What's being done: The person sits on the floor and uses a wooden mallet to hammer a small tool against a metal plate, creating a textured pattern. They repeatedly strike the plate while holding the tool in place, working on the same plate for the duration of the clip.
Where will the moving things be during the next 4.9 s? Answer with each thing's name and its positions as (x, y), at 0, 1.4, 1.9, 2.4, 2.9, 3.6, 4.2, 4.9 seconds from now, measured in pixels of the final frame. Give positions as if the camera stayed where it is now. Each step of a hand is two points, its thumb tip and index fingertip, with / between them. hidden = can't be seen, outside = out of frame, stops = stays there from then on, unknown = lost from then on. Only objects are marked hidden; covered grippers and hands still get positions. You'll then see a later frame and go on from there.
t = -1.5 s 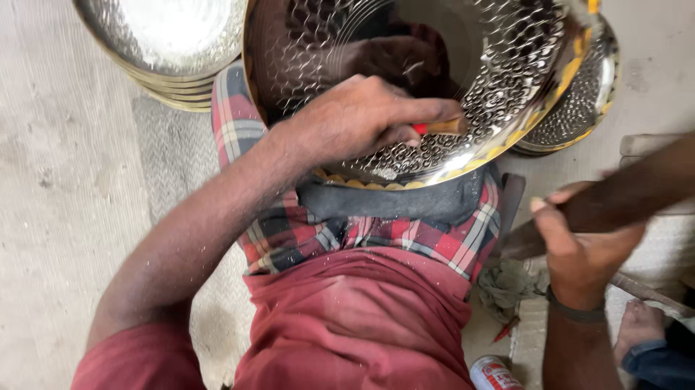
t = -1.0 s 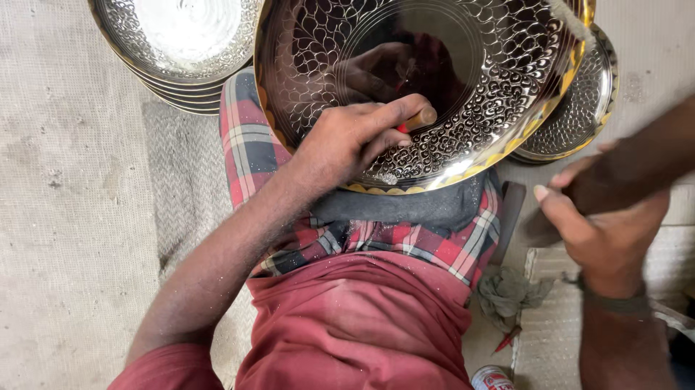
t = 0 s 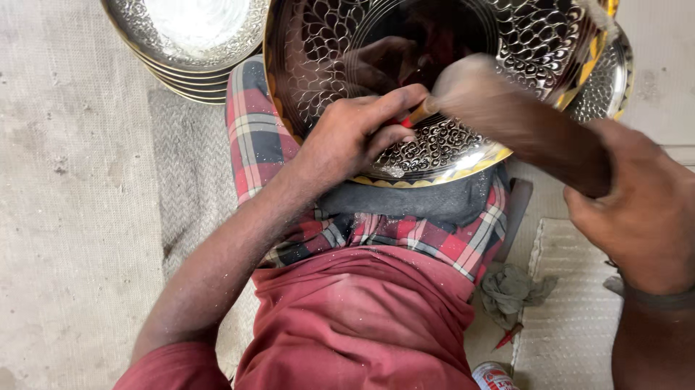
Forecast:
wooden mallet: (538, 132) (520, 143) (578, 148) (563, 149) (518, 158) (597, 153) (568, 169) (486, 134)
small chisel with red band: (414, 117) (416, 120) (420, 120) (421, 123) (418, 126) (424, 126) (422, 126) (347, 148)
left hand: (416, 137)/(426, 89) (414, 141)/(431, 94) (414, 138)/(435, 94) (416, 141)/(440, 97) (411, 141)/(445, 100) (409, 138)/(447, 102) (407, 137)/(445, 102) (368, 151)/(342, 124)
right hand: (573, 180)/(601, 129) (566, 191)/(585, 147) (550, 191)/(582, 148) (555, 190)/(583, 153) (537, 189)/(576, 150) (535, 197)/(571, 160) (521, 204)/(552, 180) (497, 203)/(525, 128)

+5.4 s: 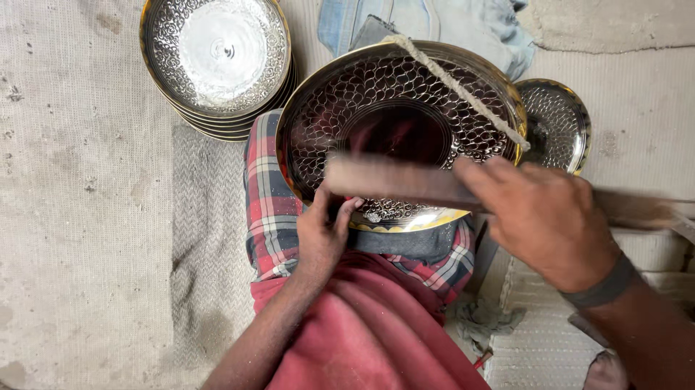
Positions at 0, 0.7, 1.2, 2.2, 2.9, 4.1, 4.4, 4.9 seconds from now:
wooden mallet: (478, 193) (458, 192) (465, 183) (452, 152) (473, 201) (528, 133) (526, 201) (473, 179)
small chisel with red band: (339, 198) (340, 198) (344, 193) (348, 191) (348, 197) (333, 189) (369, 186) (378, 186)
left hand: (357, 200)/(340, 178) (357, 201)/(345, 181) (358, 202)/(340, 174) (358, 202)/(346, 176) (357, 203)/(346, 171) (346, 200)/(336, 168) (376, 202)/(369, 163) (387, 203)/(376, 164)
right hand: (476, 213)/(469, 151) (484, 213)/(466, 162) (484, 202)/(467, 152) (477, 191)/(474, 154) (481, 219)/(467, 169) (490, 169)/(538, 142) (483, 233)/(515, 214) (489, 227)/(505, 177)

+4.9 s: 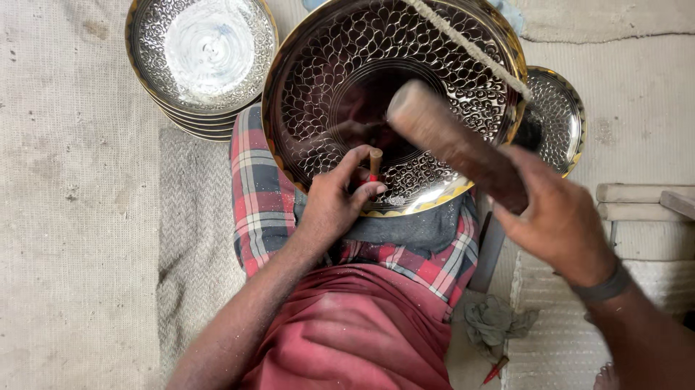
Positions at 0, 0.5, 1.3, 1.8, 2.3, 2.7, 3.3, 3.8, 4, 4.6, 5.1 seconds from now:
wooden mallet: (472, 155) (502, 182) (474, 155) (519, 181) (586, 158) (491, 185) (556, 166) (489, 188) (562, 197) (488, 205) (512, 196)
small chisel with red band: (374, 171) (374, 178) (375, 174) (357, 161) (384, 167) (383, 169) (386, 169) (394, 177) stops
left hand: (384, 188)/(370, 147) (384, 191)/(372, 152) (383, 191)/(374, 155) (369, 177)/(358, 142) (386, 185)/(386, 145) (387, 187)/(389, 149) (386, 186)/(390, 148) (392, 191)/(406, 156) stops
right hand: (493, 206)/(506, 149) (511, 207)/(501, 154) (497, 212)/(494, 151) (487, 225)/(517, 181) (499, 210)/(523, 177) (500, 212)/(513, 167) (505, 217)/(524, 175) (493, 234)/(513, 186) (488, 233)/(515, 198) (483, 242)/(502, 200) (480, 239)/(502, 202)

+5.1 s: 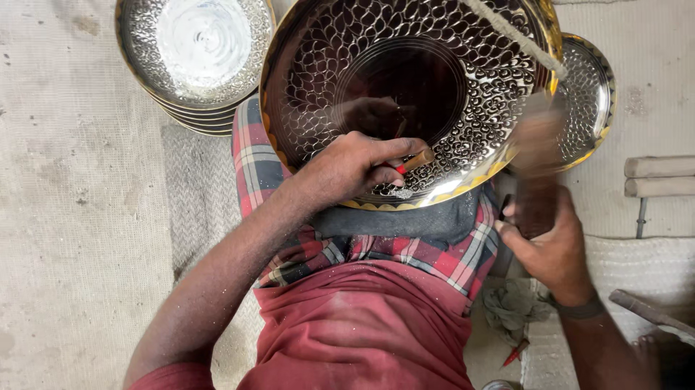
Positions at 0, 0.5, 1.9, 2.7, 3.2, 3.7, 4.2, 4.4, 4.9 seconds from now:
wooden mallet: (536, 179) (492, 195) (529, 209) (488, 217) (490, 193) (566, 173) (514, 187) (516, 188) (487, 197)
left hand: (404, 181)/(423, 141) (404, 181)/(425, 142) (391, 177)/(433, 151) (390, 177)/(427, 155) (399, 180)/(419, 141) (399, 180)/(420, 142) (399, 178)/(424, 144) (397, 177)/(422, 145) (398, 175)/(427, 141)
right hand: (501, 226)/(525, 186) (502, 237)/(527, 198) (495, 239)/(522, 211) (497, 252)/(525, 213) (501, 228)/(523, 192) (507, 231)/(535, 190) (504, 223)/(531, 186) (506, 224)/(532, 187) (502, 233)/(533, 193)

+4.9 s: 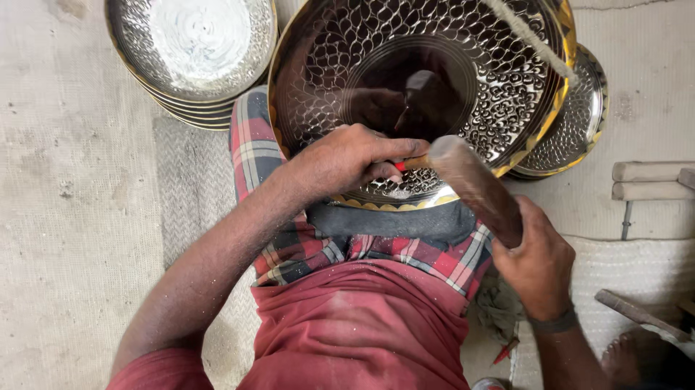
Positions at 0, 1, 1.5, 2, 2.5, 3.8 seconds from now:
wooden mallet: (485, 197) (512, 196) (535, 201) (517, 186) (495, 190) (591, 161)
small chisel with red band: (407, 164) (410, 161) (400, 147) (413, 154) (409, 158) (418, 157)
left hand: (402, 174)/(433, 140) (403, 173)/(431, 141) (403, 167)/(412, 120) (410, 170)/(437, 134) (406, 168)/(433, 135) (414, 174)/(430, 135)
right hand: (500, 233)/(531, 195) (504, 225)/(531, 189) (493, 241)/(524, 210) (521, 219)/(557, 179) (507, 221)/(537, 190) (522, 212)/(551, 176)

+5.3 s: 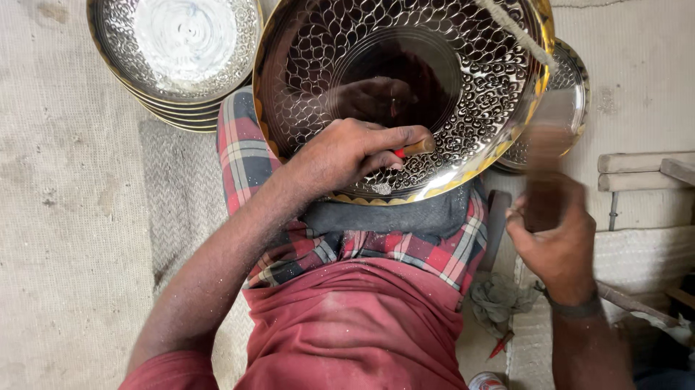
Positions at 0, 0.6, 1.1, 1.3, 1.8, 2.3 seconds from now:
wooden mallet: (546, 179) (619, 196) (566, 173) (507, 171) (619, 213) (472, 158)
small chisel with red band: (407, 151) (408, 149) (407, 154) (406, 153) (343, 155) (354, 161)
left hand: (398, 165)/(426, 129) (393, 160)/(427, 127) (404, 173)/(422, 133) (405, 173)/(421, 131) (358, 170)/(342, 129) (364, 173)/(345, 139)
right hand: (512, 211)/(542, 173) (523, 209)/(565, 173) (505, 212)/(533, 187) (523, 210)/(545, 167) (493, 193)/(546, 169) (488, 193)/(493, 123)

